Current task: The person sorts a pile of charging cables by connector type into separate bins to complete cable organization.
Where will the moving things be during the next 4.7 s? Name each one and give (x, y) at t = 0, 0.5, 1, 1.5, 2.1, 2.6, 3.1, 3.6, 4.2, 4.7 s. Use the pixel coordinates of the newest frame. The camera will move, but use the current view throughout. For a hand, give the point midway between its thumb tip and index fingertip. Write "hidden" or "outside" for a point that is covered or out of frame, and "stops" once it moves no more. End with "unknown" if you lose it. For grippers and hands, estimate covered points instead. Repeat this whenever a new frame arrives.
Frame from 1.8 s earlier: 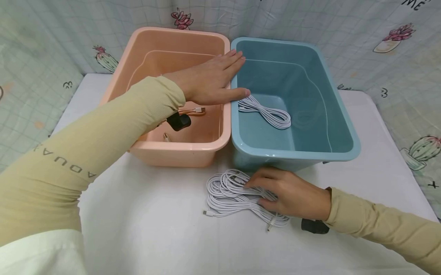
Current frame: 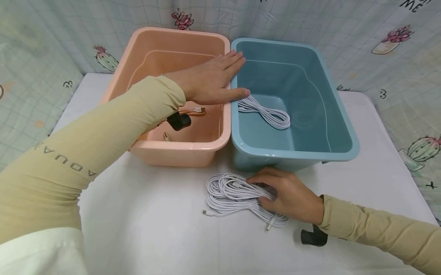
coiled white charging cable: (257, 192) (255, 192) (254, 194) (253, 195) (251, 199) (248, 202) (250, 198) (253, 193) (272, 149) hidden
right hand: (252, 192) (250, 192) (250, 194) (250, 196) (248, 201) (247, 205) unknown

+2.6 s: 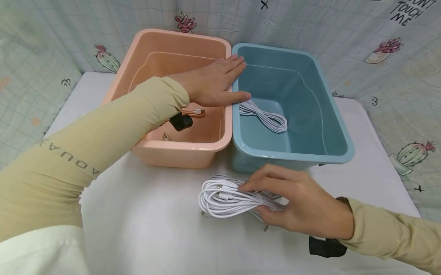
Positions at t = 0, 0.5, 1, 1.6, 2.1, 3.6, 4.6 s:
coiled white charging cable: (253, 199) (257, 194) (262, 188) (278, 148) hidden (287, 71) (282, 57)

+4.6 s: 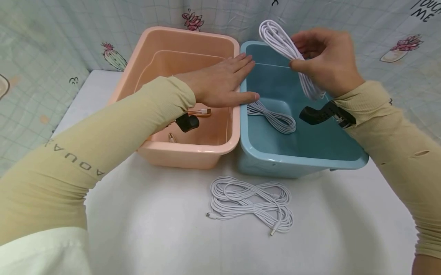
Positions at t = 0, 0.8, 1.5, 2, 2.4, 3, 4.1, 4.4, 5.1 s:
coiled white charging cable: (294, 56) (290, 67) (289, 73) (273, 122) stops
right hand: (290, 52) (286, 61) (284, 66) (279, 69) (278, 69) (280, 69) (275, 111) (266, 134) (241, 200)

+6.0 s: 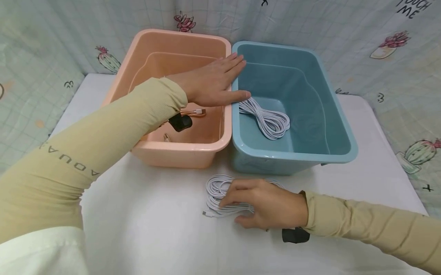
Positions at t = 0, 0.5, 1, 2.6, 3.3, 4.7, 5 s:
right hand: (227, 217) (234, 205) (240, 204) (238, 210) (229, 211) (231, 207) (233, 204)

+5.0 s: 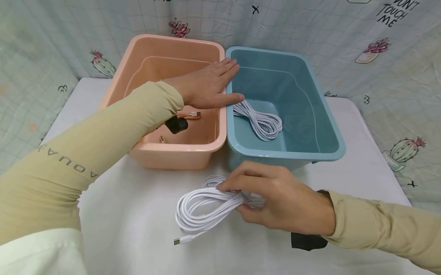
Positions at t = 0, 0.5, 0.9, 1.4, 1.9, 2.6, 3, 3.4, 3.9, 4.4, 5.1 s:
coiled white charging cable: (237, 199) (240, 192) (231, 196) (234, 190) (247, 166) (264, 114) (276, 87) (285, 72) (283, 67) (275, 69) (275, 76)
right hand: (228, 201) (230, 195) (222, 198) (227, 193) (239, 166) (265, 115) (278, 86) (286, 67) (281, 61) (275, 65) (274, 70)

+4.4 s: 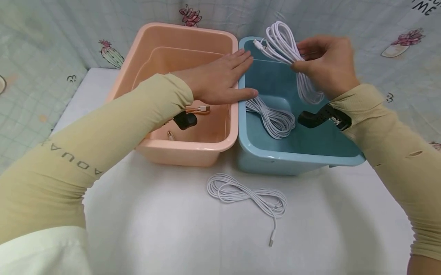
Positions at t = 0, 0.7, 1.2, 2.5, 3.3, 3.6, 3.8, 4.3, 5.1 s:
coiled white charging cable: (296, 61) (295, 69) (284, 92) (280, 110) stops
right hand: (294, 57) (292, 63) (289, 65) (286, 63) (283, 82) (283, 96) (276, 114) (256, 162) (233, 205)

